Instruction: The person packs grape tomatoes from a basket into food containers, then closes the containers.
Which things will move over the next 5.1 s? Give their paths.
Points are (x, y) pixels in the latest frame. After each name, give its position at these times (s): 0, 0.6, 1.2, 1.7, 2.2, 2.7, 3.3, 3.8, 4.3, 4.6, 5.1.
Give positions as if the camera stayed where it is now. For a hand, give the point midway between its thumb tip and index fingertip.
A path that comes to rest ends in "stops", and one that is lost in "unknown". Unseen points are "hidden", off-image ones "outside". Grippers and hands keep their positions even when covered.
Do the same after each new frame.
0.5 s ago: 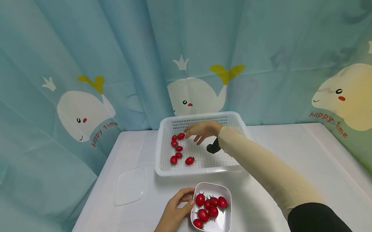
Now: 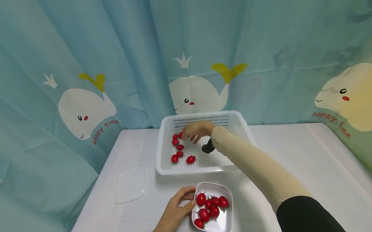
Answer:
red grape tomato: (181, 135) (184, 139) (185, 152) (185, 155) (186, 153) (189, 150) (202, 176) (212, 197) (220, 210) (218, 216) (220, 221)
right hand: (181, 137) (179, 140) (181, 151) (183, 154) (185, 151) (188, 147) (202, 171) (210, 190) (215, 205) (214, 211) (219, 219)

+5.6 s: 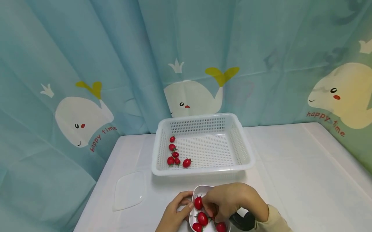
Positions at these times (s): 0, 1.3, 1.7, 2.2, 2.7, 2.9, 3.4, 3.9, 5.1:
red grape tomato: (175, 155) (175, 155) (175, 155) hidden hidden hidden hidden (172, 158) (188, 155)
right hand: (216, 221) (174, 172) (171, 153) (167, 149) (167, 158) (169, 162) (172, 165) (172, 166) (185, 156)

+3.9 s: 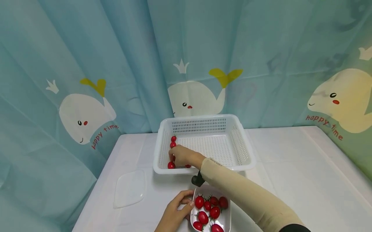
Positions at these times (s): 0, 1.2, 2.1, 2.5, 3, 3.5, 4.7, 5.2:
red grape tomato: (174, 157) (190, 154) (199, 173) (199, 182) (197, 189) (198, 197) (206, 210) (208, 211)
right hand: (173, 164) (187, 154) (197, 174) (197, 185) (196, 194) (197, 202) (206, 213) (204, 208)

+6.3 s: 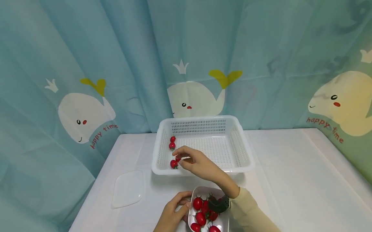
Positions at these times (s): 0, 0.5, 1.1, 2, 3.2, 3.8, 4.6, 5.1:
red grape tomato: (178, 158) hidden hidden hidden (189, 162) (195, 171) (201, 200) (200, 208)
right hand: (176, 159) (166, 153) (166, 160) (176, 167) (188, 163) (193, 171) (200, 203) (201, 211)

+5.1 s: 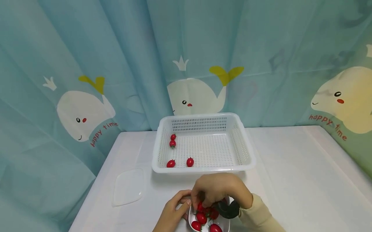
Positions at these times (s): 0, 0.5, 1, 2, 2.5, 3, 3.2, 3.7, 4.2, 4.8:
red grape tomato: (190, 162) (190, 162) (190, 162) (190, 162) (188, 163) (187, 165) (182, 164) (179, 163) (177, 163) (179, 161)
right hand: (202, 210) (201, 205) (187, 167) (192, 158) (190, 164) (188, 167) (188, 168) (180, 164) (176, 169) (178, 164)

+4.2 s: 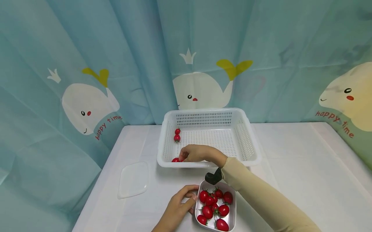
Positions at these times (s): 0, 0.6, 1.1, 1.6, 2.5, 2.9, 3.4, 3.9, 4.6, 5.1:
red grape tomato: (182, 159) (185, 157) (196, 152) (206, 173) (210, 194) (211, 194) (215, 196) (219, 198) (219, 201) (219, 201)
right hand: (181, 164) (184, 159) (196, 153) (207, 173) (208, 198) (210, 198) (215, 199) (214, 193) (196, 160) (182, 159)

